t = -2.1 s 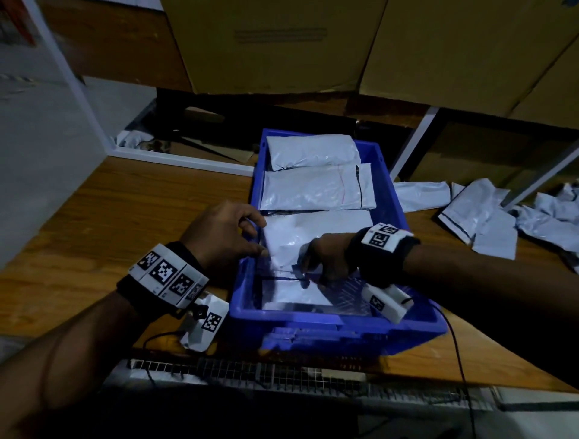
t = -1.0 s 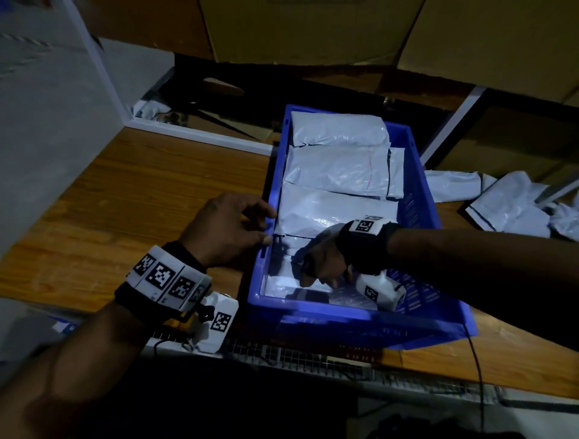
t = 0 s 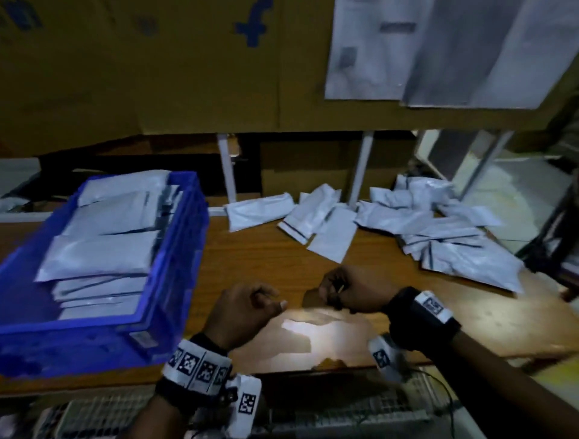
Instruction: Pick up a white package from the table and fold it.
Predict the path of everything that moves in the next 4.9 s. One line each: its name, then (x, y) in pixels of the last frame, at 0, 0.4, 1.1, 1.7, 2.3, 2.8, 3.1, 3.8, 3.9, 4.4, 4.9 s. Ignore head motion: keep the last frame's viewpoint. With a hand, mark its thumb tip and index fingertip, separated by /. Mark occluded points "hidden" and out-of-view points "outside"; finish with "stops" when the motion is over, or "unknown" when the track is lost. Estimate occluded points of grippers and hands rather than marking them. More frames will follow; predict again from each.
flat white mailer package with black strip: (334, 234) (334, 234) (340, 232) (366, 303) (333, 328) (346, 335) (352, 335) (345, 333) stops
left hand: (290, 304)/(279, 299) (330, 254)/(319, 254) (339, 241)/(330, 245) (336, 268)/(328, 270) (287, 320)/(288, 321) (314, 330)/(308, 331) (333, 335)/(327, 321) (338, 340)/(324, 318) (338, 340)/(324, 318) (338, 339)/(325, 314) (338, 339)/(325, 313)
right hand: (336, 297)/(327, 304) (366, 259)/(362, 265) (350, 237)/(350, 241) (381, 286)/(392, 296) (361, 311)/(358, 299) (378, 323)/(370, 301) (381, 317)/(379, 299) (348, 335)/(350, 311) stops

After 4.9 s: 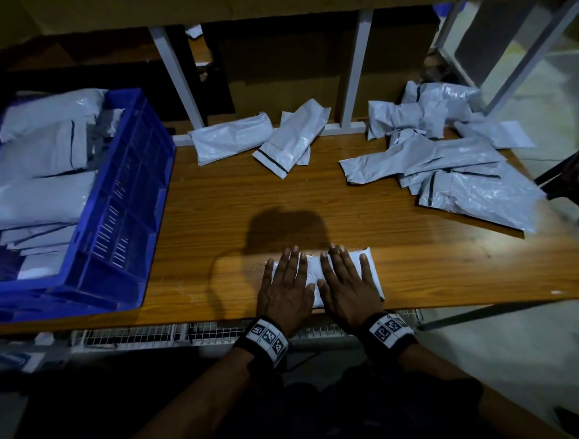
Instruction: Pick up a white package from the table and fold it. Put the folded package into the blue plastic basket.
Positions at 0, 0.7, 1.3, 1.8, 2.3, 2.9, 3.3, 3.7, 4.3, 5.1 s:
flat white mailer package with black strip: (321, 278) (321, 277) (313, 282) (318, 283) (319, 283) (318, 285) (319, 283) (315, 283) (312, 285) (85, 297)
left hand: (310, 285)/(300, 256) (313, 284)/(303, 257) (302, 292)/(297, 251) (292, 321)/(294, 299) (310, 290)/(306, 265) (312, 292)/(310, 266) (312, 291)/(309, 265) (289, 281)/(255, 264) (285, 296)/(274, 282) outside
right hand: (323, 281)/(326, 255) (322, 280)/(325, 256) (341, 270)/(331, 255) (345, 319)/(347, 306) (319, 293)/(323, 267) (320, 294)/(321, 265) (320, 292)/(322, 266) (358, 280)/(375, 262) (372, 278)/(370, 272) (103, 299)/(107, 272)

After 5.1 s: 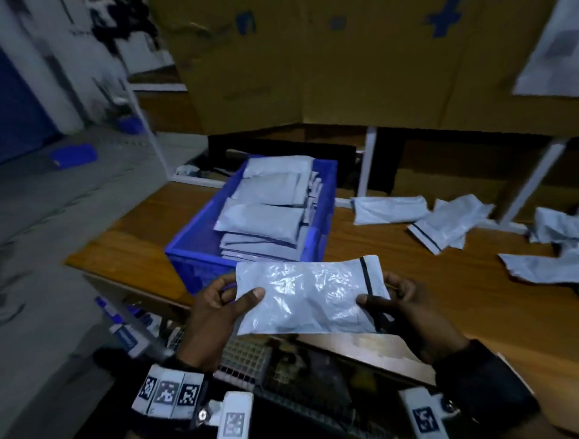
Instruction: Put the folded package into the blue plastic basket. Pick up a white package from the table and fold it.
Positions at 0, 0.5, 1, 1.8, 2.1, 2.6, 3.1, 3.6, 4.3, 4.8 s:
flat white mailer package with black strip: (310, 296) (266, 228) (254, 236) (262, 268) (248, 262) stops
left hand: (257, 294)/(252, 277) (201, 218)/(199, 206) (190, 202)/(191, 194) (190, 202)/(195, 197) (192, 203)/(197, 197) (190, 203)/(197, 196) (186, 200)/(199, 194) (342, 263)/(339, 260) (454, 261)/(450, 262) (432, 207)/(428, 211)
right hand: (356, 299)/(355, 280) (299, 226)/(300, 215) (272, 225)/(269, 224) (287, 255)/(297, 258) (266, 250)/(279, 254) (270, 239)/(279, 241) (259, 219)/(267, 223) (401, 264)/(401, 267) (519, 271)/(515, 279) (489, 226)/(483, 224)

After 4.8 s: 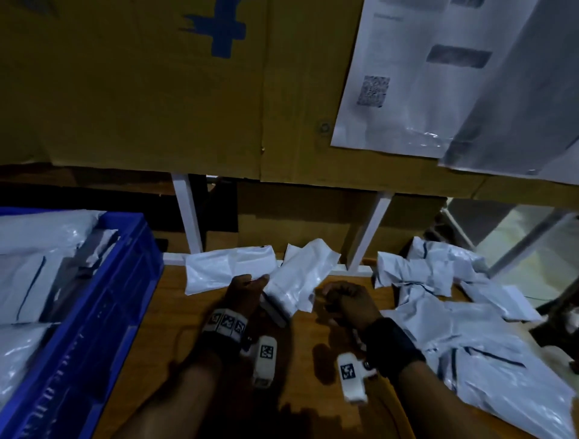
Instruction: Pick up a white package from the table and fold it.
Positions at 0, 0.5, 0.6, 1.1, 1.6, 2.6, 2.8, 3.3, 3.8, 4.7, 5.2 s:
white mailer package with black strip: (299, 279) (300, 281) (302, 288) outside outside outside outside outside outside outside outside
left hand: (269, 273)/(265, 280) (273, 286)/(273, 284) (269, 297)/(267, 292) outside/(252, 429) outside outside outside outside outside outside outside
right hand: (328, 297)/(321, 296) (329, 284)/(325, 284) (342, 295)/(335, 295) outside outside outside outside outside outside outside outside

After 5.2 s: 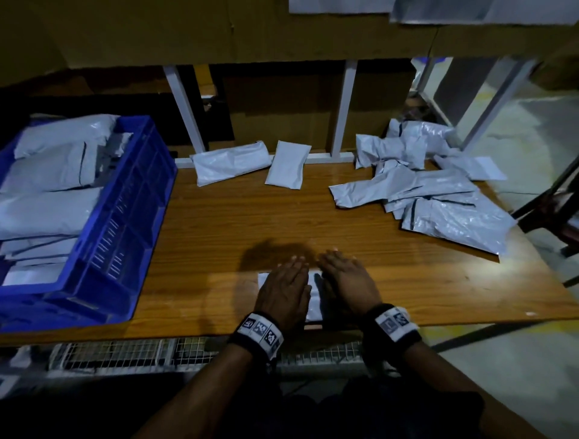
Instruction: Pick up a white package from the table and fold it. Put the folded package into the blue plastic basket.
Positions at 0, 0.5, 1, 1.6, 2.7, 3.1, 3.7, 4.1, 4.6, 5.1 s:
white mailer package with black strip: (315, 294) (314, 296) (314, 296) (313, 292) (250, 287) (143, 273) (1, 225) (12, 247) (15, 270) (19, 275)
left hand: (310, 286)/(307, 267) (313, 291)/(305, 266) (313, 290)/(306, 265) (313, 289)/(297, 260) (176, 282)/(176, 273) (14, 291)/(9, 279) outside outside outside outside
right hand: (323, 278)/(321, 268) (319, 285)/(322, 264) (320, 285)/(323, 263) (320, 284)/(331, 262) (292, 285)/(296, 276) (194, 275)/(193, 257) (40, 232)/(36, 226) (37, 255)/(41, 243) (43, 257)/(32, 259) (38, 268)/(46, 271)

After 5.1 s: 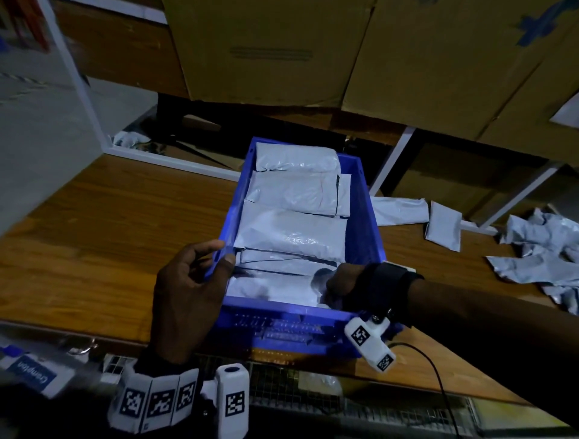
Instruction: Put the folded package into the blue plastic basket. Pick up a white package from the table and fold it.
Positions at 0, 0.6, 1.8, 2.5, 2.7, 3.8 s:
crumpled white mailer package: (525, 269) (525, 269) (525, 269) (527, 273) (537, 278) (515, 374)
left hand: (230, 257)/(224, 242) (267, 254)/(255, 245) (559, 297)/(560, 297) (520, 269)/(514, 270) (511, 266)/(507, 273) (541, 377)/(505, 343)
right hand: (323, 291)/(327, 295) (344, 270)/(343, 280) outside (565, 267)/(570, 270) outside (562, 375)/(547, 352)

